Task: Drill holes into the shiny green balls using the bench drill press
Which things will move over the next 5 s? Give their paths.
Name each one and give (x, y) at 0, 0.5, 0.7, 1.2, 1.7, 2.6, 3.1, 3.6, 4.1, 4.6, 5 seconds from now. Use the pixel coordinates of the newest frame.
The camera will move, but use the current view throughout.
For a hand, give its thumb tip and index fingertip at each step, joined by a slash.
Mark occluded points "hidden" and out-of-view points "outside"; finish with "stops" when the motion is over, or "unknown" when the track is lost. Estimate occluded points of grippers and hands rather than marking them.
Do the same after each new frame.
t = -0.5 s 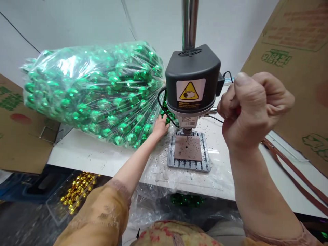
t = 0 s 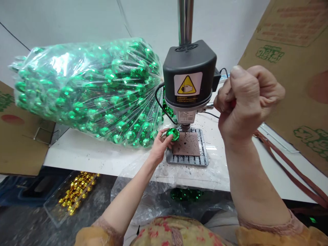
drill press feed lever: (215, 105) (217, 106) (217, 106) (217, 106) (215, 106) (212, 111) (212, 113) (214, 105) stops
shiny green ball: (173, 135) (182, 137) (184, 138) (186, 140) (187, 140) (187, 140) (187, 140) (185, 140) (186, 162) hidden hidden
left hand: (173, 133)/(168, 129) (186, 139)/(179, 133) (188, 141)/(180, 135) (190, 145)/(184, 134) (191, 146)/(185, 134) (191, 147)/(185, 135) (190, 147)/(185, 135) (191, 146)/(184, 135) (191, 173)/(190, 164) (174, 153)/(180, 149) (172, 117)/(167, 117)
right hand: (234, 68)/(237, 101) (237, 61)/(237, 102) (244, 58)/(239, 102) (238, 61)/(238, 103) (230, 83)/(237, 118) (220, 122)/(236, 139) (215, 129)/(231, 145) (228, 63)/(239, 95) (230, 61)/(240, 96) (231, 68)/(239, 98) (229, 69)/(236, 98)

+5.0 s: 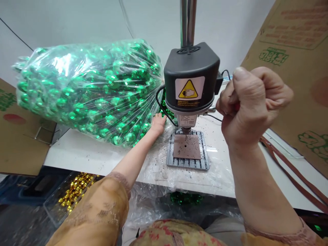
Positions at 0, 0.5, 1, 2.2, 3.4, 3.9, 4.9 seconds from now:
drill press feed lever: (217, 109) (218, 111) (220, 112) (219, 112) (215, 114) (216, 116) (218, 110)
shiny green ball: (162, 115) (171, 138) (182, 138) (187, 143) (187, 143) (187, 143) (183, 199)
left hand: (172, 119)/(167, 119) (168, 133)/(167, 130) (186, 140)/(175, 134) (191, 148)/(185, 137) (191, 149)/(185, 138) (191, 149)/(185, 138) (180, 211)/(189, 205)
right hand: (233, 74)/(240, 104) (235, 73)/(241, 105) (239, 66)/(242, 105) (235, 83)/(241, 116) (220, 126)/(234, 145) (219, 129)/(233, 147) (232, 70)/(240, 104)

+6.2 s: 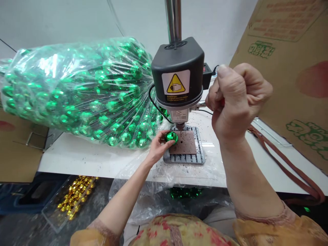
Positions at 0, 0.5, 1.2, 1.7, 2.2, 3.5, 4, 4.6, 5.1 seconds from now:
shiny green ball: (172, 138) (180, 138) (182, 139) (182, 139) (182, 139) hidden hidden hidden hidden
shiny green ball: hidden hidden hidden hidden hidden hidden hidden (159, 124) (171, 137)
left hand: (176, 140)/(170, 131) (184, 142)/(178, 131) (187, 144)/(181, 133) (187, 144)/(181, 133) (187, 144)/(181, 133) (168, 147)/(173, 143) (160, 122)/(163, 116) (163, 127)/(159, 120) (173, 138)/(166, 131)
right hand: (219, 65)/(228, 100) (218, 67)/(227, 101) (219, 90)/(227, 119) (218, 108)/(227, 129) (212, 120)/(223, 136) (220, 70)/(228, 102) (219, 71)/(227, 102) (220, 72)/(223, 105) (226, 71)/(222, 107)

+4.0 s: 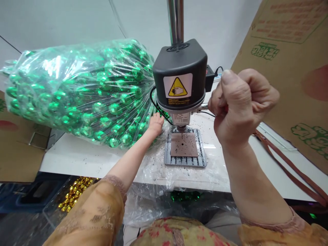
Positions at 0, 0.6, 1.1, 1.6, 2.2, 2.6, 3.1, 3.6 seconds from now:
drill press feed lever: (209, 107) (210, 107) (211, 109) (212, 108) (212, 108) (209, 110) (208, 112) (208, 114)
shiny green ball: hidden (160, 126) (172, 139) (179, 138) (183, 141) stops
left hand: (161, 123)/(164, 117) (164, 129)/(160, 122) (174, 140)/(167, 132) (183, 143)/(177, 132) (188, 147)/(182, 135) stops
right hand: (223, 75)/(231, 107) (224, 75)/(227, 109) (231, 76)/(225, 111) (232, 77)/(224, 109) (226, 79)/(229, 114) (222, 105)/(227, 129) (216, 121)/(225, 139) (210, 131)/(225, 147)

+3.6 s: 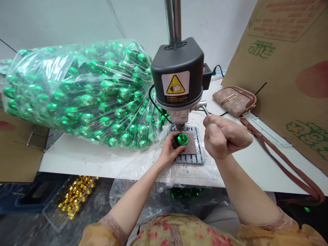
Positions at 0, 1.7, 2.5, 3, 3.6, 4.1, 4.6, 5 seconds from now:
drill press feed lever: (206, 111) (206, 104) (208, 105) (208, 106) (205, 108) (205, 109) (206, 111) (207, 103)
shiny green ball: hidden (163, 117) (178, 137) (182, 139) (183, 139) (182, 140) (182, 139) (178, 143)
left hand: (187, 145)/(181, 133) (166, 120)/(163, 114) (180, 137)/(175, 130) (185, 143)/(180, 133) (185, 143)/(180, 133) (185, 144)/(181, 134) (185, 143)/(180, 134) (182, 146)/(177, 138)
right hand: (208, 128)/(222, 143) (215, 73)/(225, 108) (225, 74)/(221, 104) (223, 76)/(227, 107) (216, 106)/(226, 129) (211, 118)/(222, 137) (209, 125)/(222, 142) (221, 48)/(225, 94)

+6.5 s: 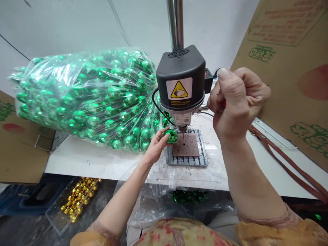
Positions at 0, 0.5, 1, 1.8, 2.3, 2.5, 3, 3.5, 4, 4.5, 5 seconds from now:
drill press feed lever: (209, 106) (210, 106) (210, 107) (207, 110) (208, 111) (207, 112) (208, 113) (208, 105) (209, 106) stops
shiny green ball: (171, 137) (182, 138) (185, 141) (185, 141) (185, 141) (185, 141) (185, 141) (185, 165) hidden hidden hidden
shiny green ball: hidden hidden hidden hidden hidden hidden hidden hidden hidden (163, 123) (177, 138)
left hand: (168, 133)/(169, 128) (185, 143)/(181, 132) (189, 147)/(184, 136) (189, 148)/(183, 135) (190, 148)/(184, 135) (190, 148)/(183, 135) (189, 148)/(183, 136) (191, 174)/(188, 159) (168, 147)/(175, 144) (166, 127)/(165, 121) (178, 137)/(176, 131)
right hand: (220, 70)/(226, 102) (224, 68)/(227, 103) (226, 71)/(227, 104) (217, 111)/(228, 131) (211, 122)/(225, 139) (212, 125)/(226, 140) (215, 120)/(224, 139) (218, 58)/(226, 94) (218, 64)/(226, 98) (219, 65)/(226, 98) (222, 63)/(226, 98)

